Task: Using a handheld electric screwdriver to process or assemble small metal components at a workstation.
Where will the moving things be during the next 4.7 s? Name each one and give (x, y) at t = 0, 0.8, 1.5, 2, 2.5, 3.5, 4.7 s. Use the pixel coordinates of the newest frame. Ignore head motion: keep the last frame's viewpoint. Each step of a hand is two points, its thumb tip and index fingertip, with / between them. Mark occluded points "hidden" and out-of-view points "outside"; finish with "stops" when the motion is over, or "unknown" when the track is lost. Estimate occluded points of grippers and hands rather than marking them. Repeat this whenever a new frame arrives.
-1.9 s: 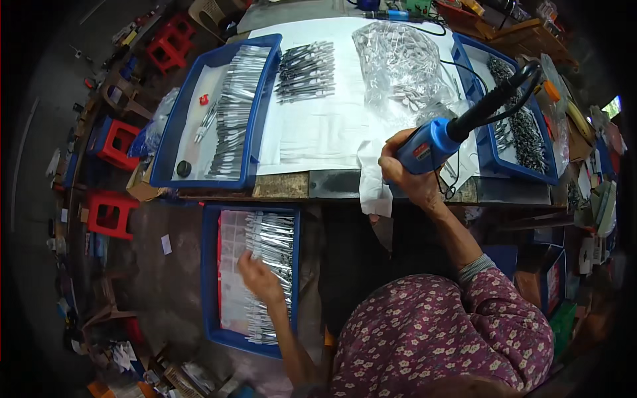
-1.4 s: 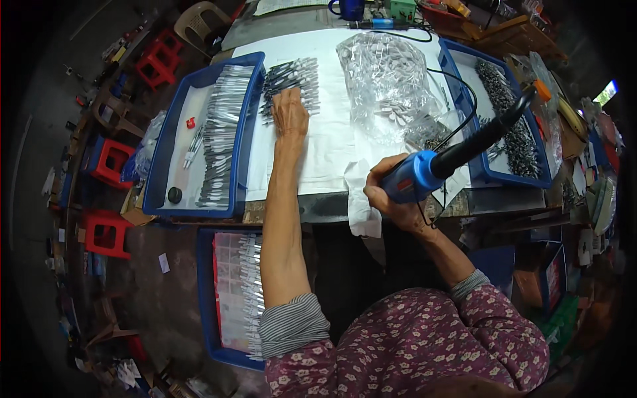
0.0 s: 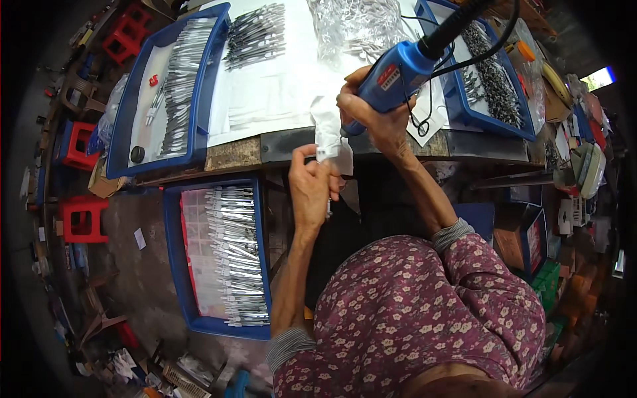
blue electric screwdriver: (396, 76) (409, 86) (386, 87) (390, 79) (389, 77) (375, 80) (393, 67)
silver metal drawing compass: (325, 175) (343, 175) (342, 170) (343, 171) (342, 172) (341, 174) (247, 264)
left hand: (325, 156)/(318, 148) (347, 152)/(334, 148) (346, 153)/(335, 149) (346, 154)/(334, 149) (346, 153)/(335, 148) (345, 154)/(334, 150) (238, 252)/(238, 250)
right hand: (341, 99)/(347, 82) (347, 110)/(351, 94) (331, 115)/(336, 102) (331, 108)/(334, 89) (331, 107)/(333, 90) (317, 115)/(323, 106) (343, 94)/(339, 85)

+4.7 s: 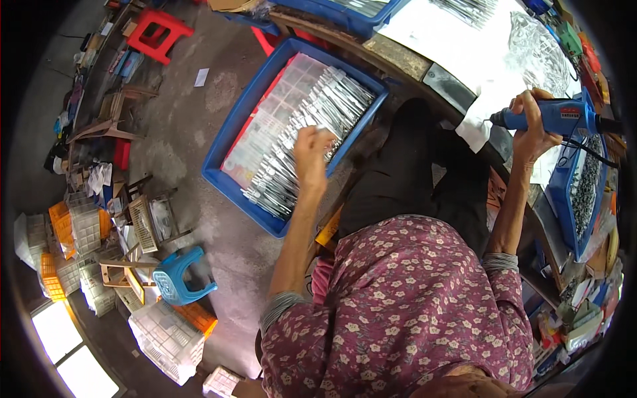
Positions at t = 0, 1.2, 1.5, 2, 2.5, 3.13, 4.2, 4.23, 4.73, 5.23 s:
blue electric screwdriver: (565, 116) (549, 139) (550, 144) (555, 144) (560, 127) (568, 136) (569, 130) (569, 129) (556, 119) (550, 113)
silver metal drawing compass: hidden hidden hidden hidden (458, 136) (465, 147) stops
left hand: (327, 133)/(326, 132) (462, 18)/(467, 15) (460, 16)/(465, 11) (464, 10)/(468, 6) (473, 125)/(465, 117) (481, 134)/(473, 125) stops
right hand: (526, 98)/(527, 90) (514, 107)/(522, 107) (514, 111)/(528, 109) (518, 108)/(530, 108) (525, 101)/(534, 97) (529, 108)/(539, 102) (528, 103)/(536, 98) (528, 103)/(537, 98) (513, 98)/(522, 95) (511, 95)/(519, 92)

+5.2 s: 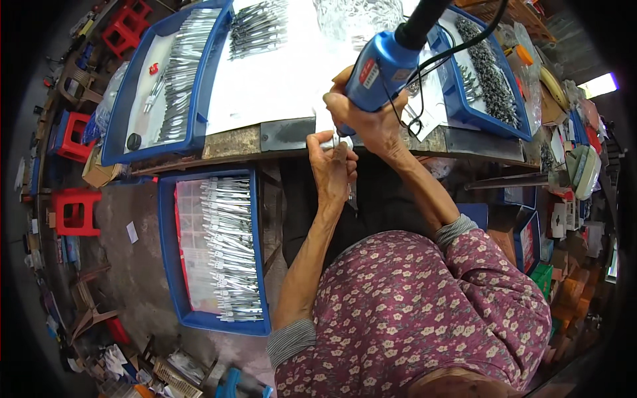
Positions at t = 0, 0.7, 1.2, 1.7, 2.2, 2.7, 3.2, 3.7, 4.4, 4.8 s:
blue electric screwdriver: (382, 71) (391, 64) (368, 66) (402, 58) (386, 62) (394, 68) (394, 79) (387, 93) (396, 96) (396, 82)
silver metal drawing compass: (342, 162) (342, 163) (344, 163) (347, 161) (264, 227) (225, 283) hidden hidden hidden hidden
left hand: (345, 140)/(334, 137) (344, 138)/(334, 136) (345, 137)/(335, 136) (347, 137)/(337, 134) (259, 218)/(254, 211) (225, 279)/(225, 281) (210, 265)/(201, 265) (271, 61)/(275, 52) (267, 46)/(277, 35) (293, 81)/(285, 64)
right hand: (331, 96)/(336, 85) (333, 93)/(337, 79) (319, 93)/(324, 83) (341, 84)/(347, 65) (334, 84)/(335, 73) (339, 87)/(341, 73) (339, 93)/(345, 83) (334, 103)/(342, 94) (340, 103)/(351, 89) (340, 96)/(349, 80)

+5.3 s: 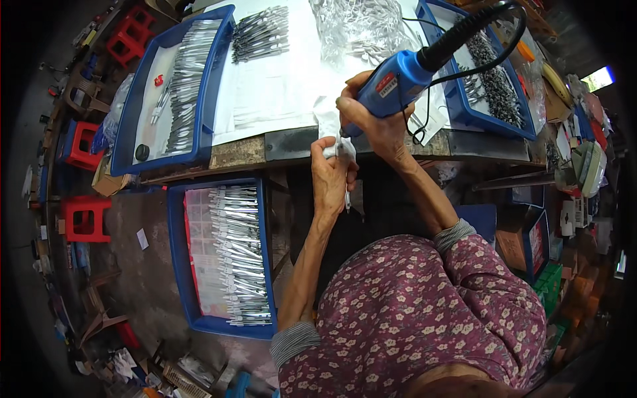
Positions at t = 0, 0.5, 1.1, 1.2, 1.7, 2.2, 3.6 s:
blue electric screwdriver: (395, 85) (406, 90) (398, 78) (399, 78) (390, 77) (381, 75) (369, 75)
right hand: (342, 102)/(348, 86) (347, 108)/(352, 90) (342, 102)/(347, 86) (342, 105)/(346, 90) (335, 104)/(339, 93) (328, 103)/(333, 87) (319, 107)/(324, 91)

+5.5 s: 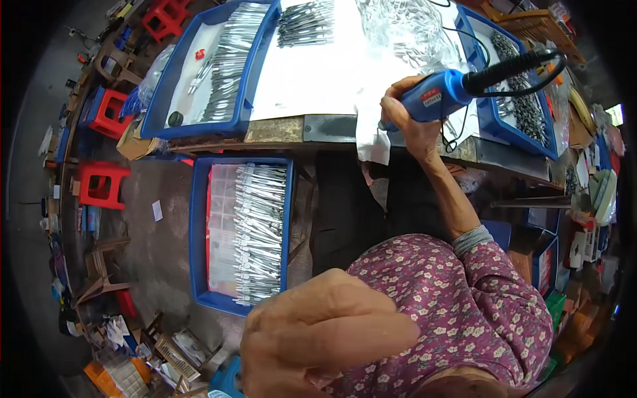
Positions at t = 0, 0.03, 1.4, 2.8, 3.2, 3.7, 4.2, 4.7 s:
blue electric screwdriver: (436, 97) (440, 97) (429, 94) (426, 103) (409, 122) (428, 99) (436, 98) (441, 105)
left hand: outside/(391, 391) outside/(409, 395) unknown
right hand: (385, 101)/(391, 95) (386, 100)/(392, 94) (379, 100)/(387, 88) (377, 104)/(383, 100) (370, 117)/(375, 112) (381, 102)/(387, 96) (386, 101)/(392, 97) (389, 104)/(399, 96)

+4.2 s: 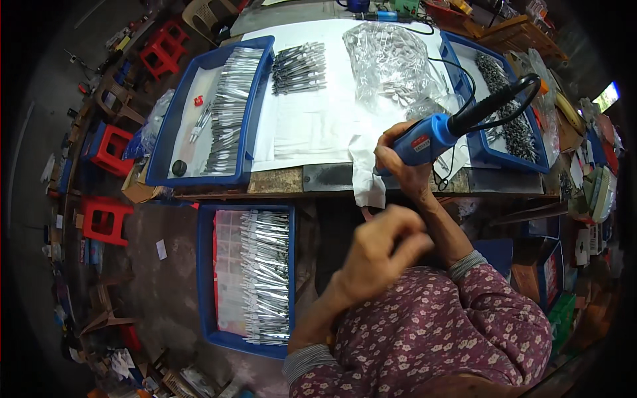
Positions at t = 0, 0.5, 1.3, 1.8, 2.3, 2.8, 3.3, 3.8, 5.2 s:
blue electric screwdriver: (426, 140) (431, 147) (431, 149) (431, 125) (427, 125) (435, 119) (431, 123) (418, 105) (427, 116)
silver metal drawing compass: hidden hidden hidden (329, 192) (374, 207) stops
left hand: (423, 242)/(419, 234) (311, 85)/(309, 94) (311, 80)/(313, 74) (326, 176)/(321, 159) (378, 188)/(367, 177) (377, 185)/(367, 180) stops
right hand: (379, 148)/(384, 144) (382, 151)/(391, 142) (384, 152)/(395, 139) (385, 137)/(392, 126) (381, 139)/(385, 129) (386, 140)/(391, 124) (381, 145)/(385, 128) (379, 133)/(381, 119) (378, 142)/(380, 132)

